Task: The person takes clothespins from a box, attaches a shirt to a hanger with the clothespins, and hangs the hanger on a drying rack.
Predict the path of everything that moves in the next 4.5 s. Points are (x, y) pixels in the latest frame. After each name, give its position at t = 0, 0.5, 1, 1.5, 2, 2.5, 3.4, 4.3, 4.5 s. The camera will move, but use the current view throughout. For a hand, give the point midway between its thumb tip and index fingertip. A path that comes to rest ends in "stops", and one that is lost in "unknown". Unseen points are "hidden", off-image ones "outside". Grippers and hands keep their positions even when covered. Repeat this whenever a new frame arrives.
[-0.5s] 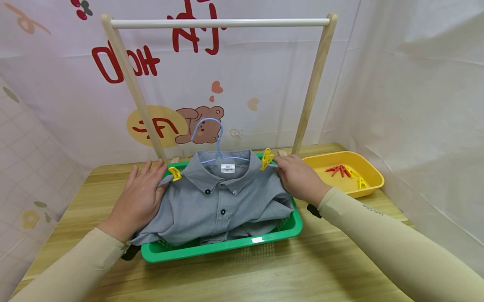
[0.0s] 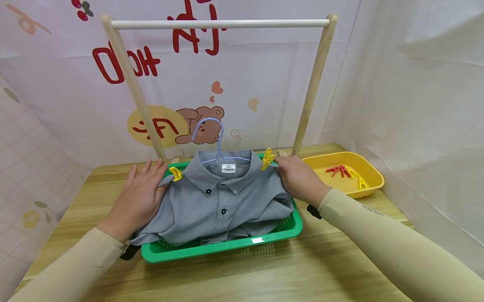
gray shirt on blue hanger: (222, 200) (222, 200) (222, 200) (223, 199) (227, 197) (232, 194) (242, 193) (246, 191) (246, 191)
yellow clothespin: (268, 159) (269, 159) (269, 159) (271, 158) (279, 155) (289, 151) (313, 152) (319, 155) (320, 154)
left hand: (165, 176) (165, 176) (166, 175) (166, 176) (166, 177) (162, 174) (163, 184) (163, 188) (160, 188)
right hand: (277, 165) (278, 165) (277, 165) (278, 165) (284, 162) (293, 160) (318, 165) (322, 168) (324, 167)

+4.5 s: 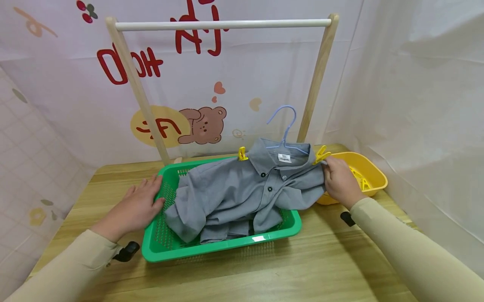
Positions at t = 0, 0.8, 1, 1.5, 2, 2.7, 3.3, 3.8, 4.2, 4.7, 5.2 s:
green plastic basket: (221, 217) (217, 216) (217, 216) (214, 216) (205, 215) (194, 215) (193, 216) (186, 216) (179, 216) (173, 217) (168, 216)
yellow clothespin: (322, 154) (324, 154) (324, 154) (325, 153) (325, 152) (326, 153) (327, 153) (329, 152) (330, 153) stops
left hand: (163, 188) (162, 188) (161, 187) (157, 183) (147, 181) (138, 183) (139, 190) (130, 192) (123, 192) (117, 194) (114, 195)
right hand: (327, 167) (328, 166) (329, 166) (329, 165) (329, 165) (330, 161) (330, 160) (332, 159) stops

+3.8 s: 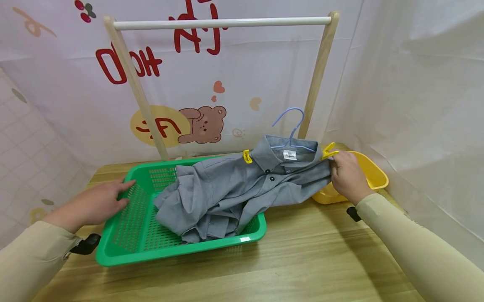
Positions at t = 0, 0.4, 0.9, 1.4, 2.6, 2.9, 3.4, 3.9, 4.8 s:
green plastic basket: (186, 216) (179, 216) (173, 216) (168, 216) (155, 218) (151, 218) (147, 218) (141, 218) (132, 219)
yellow clothespin: (329, 151) (331, 151) (333, 152) (334, 152) (337, 152) (338, 152) (338, 152) (339, 153) (342, 152)
left hand: (130, 192) (123, 192) (117, 194) (114, 195) (99, 199) (97, 199) (93, 198) (87, 199) (77, 200)
right hand: (332, 158) (333, 158) (334, 159) (336, 159) (340, 160) (340, 161) (341, 164) (342, 164) (345, 163)

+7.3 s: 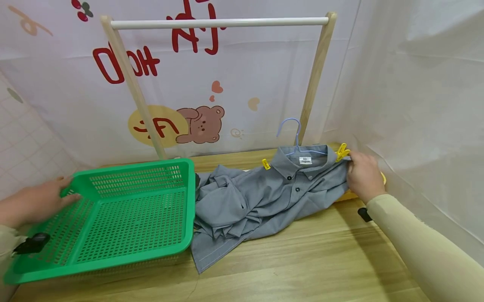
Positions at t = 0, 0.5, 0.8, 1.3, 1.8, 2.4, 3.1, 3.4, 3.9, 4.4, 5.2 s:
gray shirt on blue hanger: (266, 197) (266, 197) (265, 197) (265, 197) (265, 198) (264, 198) (264, 198) (264, 197) (268, 185) (268, 176) (268, 162)
yellow clothespin: (343, 152) (340, 153) (339, 154) (337, 154) (336, 155) (337, 155) (336, 155) (337, 153) (340, 140) (338, 131) (339, 106)
left hand: (73, 187) (116, 152) (140, 138) (157, 129) (156, 127) (158, 119) stops
right hand: (355, 163) (352, 162) (350, 162) (348, 161) (347, 163) (347, 163) (347, 163) (348, 160) (347, 147) (345, 140) (349, 124)

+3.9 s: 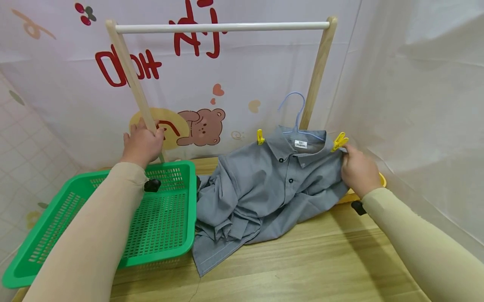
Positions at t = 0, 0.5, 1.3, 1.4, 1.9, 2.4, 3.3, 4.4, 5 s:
gray shirt on blue hanger: (268, 187) (268, 178) (269, 163) (269, 161) (270, 152) (269, 148) stops
yellow clothespin: (340, 142) (338, 133) (339, 109) (339, 106) (344, 94) (345, 90) (342, 91) (336, 99) (336, 99)
right hand: (347, 149) (345, 142) (348, 126) (348, 123) (353, 115) (353, 112) (350, 113) (345, 120) (343, 114)

